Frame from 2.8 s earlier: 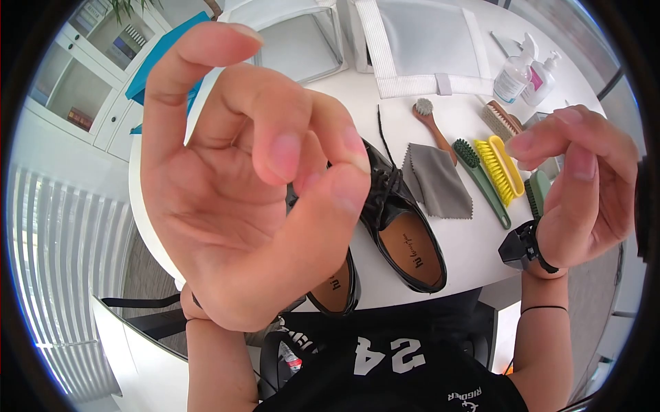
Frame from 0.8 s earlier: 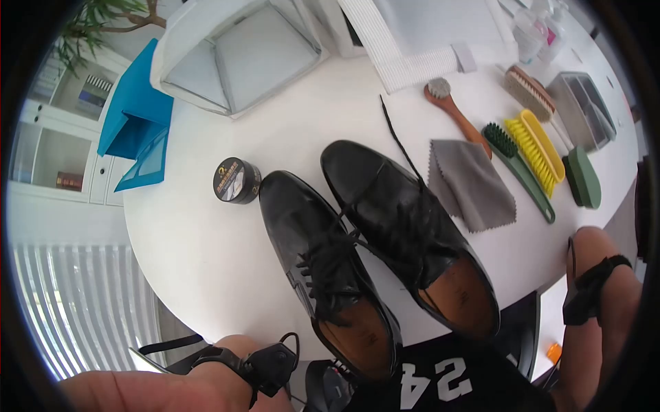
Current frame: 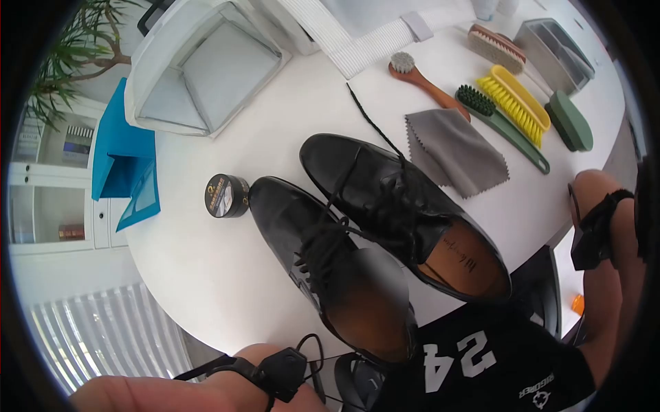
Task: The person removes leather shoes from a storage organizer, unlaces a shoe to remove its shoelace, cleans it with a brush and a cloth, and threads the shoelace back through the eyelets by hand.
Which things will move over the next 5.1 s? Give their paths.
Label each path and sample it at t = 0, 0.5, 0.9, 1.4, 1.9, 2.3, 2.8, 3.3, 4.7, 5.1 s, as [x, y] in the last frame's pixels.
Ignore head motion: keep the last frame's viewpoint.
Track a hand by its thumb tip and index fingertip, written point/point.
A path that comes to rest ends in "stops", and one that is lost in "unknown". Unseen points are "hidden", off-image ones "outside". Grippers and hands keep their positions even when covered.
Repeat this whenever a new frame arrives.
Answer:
left hand: [47, 329]/[23, 228] [73, 382]/[36, 289] unknown
right hand: [630, 197]/[627, 192] [638, 199]/[635, 193] [628, 177]/[622, 167] [639, 206]/[638, 190] [620, 155]/[614, 134] [627, 176]/[623, 157] [630, 179]/[628, 162] unknown

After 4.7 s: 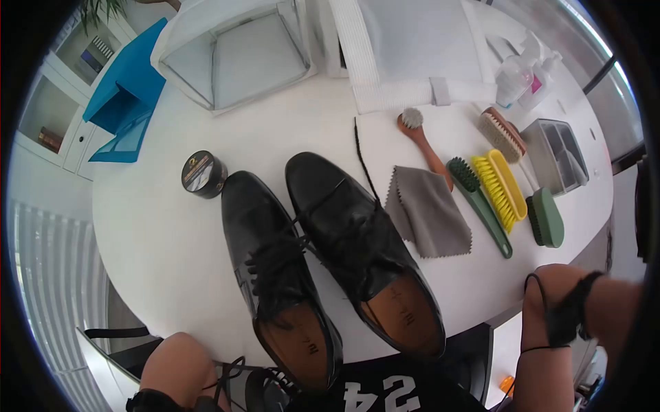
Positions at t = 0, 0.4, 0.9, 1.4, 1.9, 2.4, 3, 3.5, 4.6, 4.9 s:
right hand: [604, 325]/[606, 322] [569, 363]/[571, 362] [578, 368]/[583, 366] [588, 363]/[592, 363] unknown

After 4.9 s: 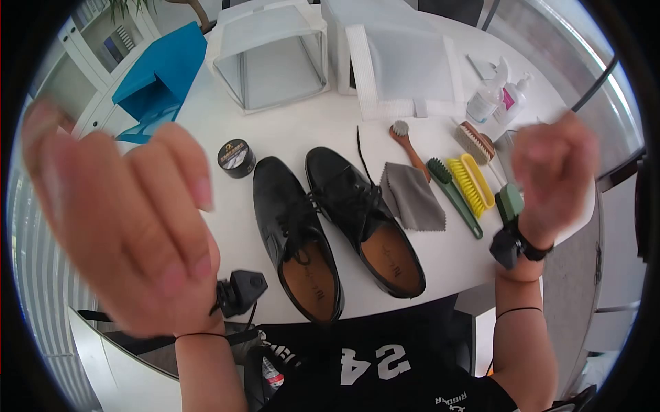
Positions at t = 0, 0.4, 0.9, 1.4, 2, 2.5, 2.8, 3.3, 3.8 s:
left hand: [94, 183]/[106, 183] [356, 201]/[346, 193] [372, 234]/[352, 211] stops
right hand: [567, 135]/[541, 133] [392, 176]/[405, 174] [391, 196]/[415, 202] [393, 205]/[407, 215] stops

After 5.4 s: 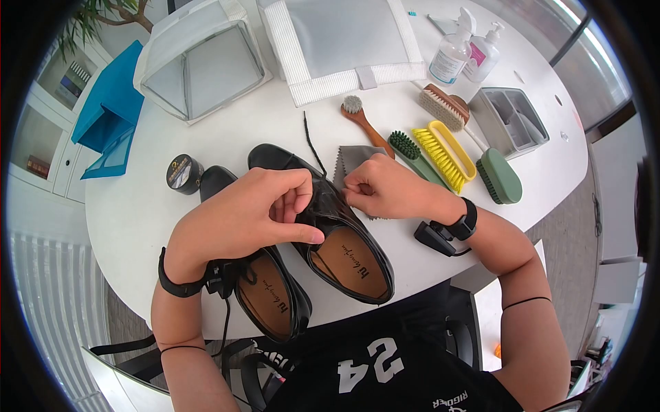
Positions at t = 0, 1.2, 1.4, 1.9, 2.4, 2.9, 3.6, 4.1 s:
small wooden-handled dauber brush: [368, 127] [368, 127] [368, 127] [368, 127] [368, 127] [359, 127] [357, 137] [319, 148]
right hand: [349, 196]/[369, 203] [349, 196]/[370, 202] [349, 197]/[370, 202] [349, 196]/[370, 202] [374, 132]/[388, 130] [368, 133]/[377, 131] [371, 148]/[367, 138] [329, 176]/[318, 165]

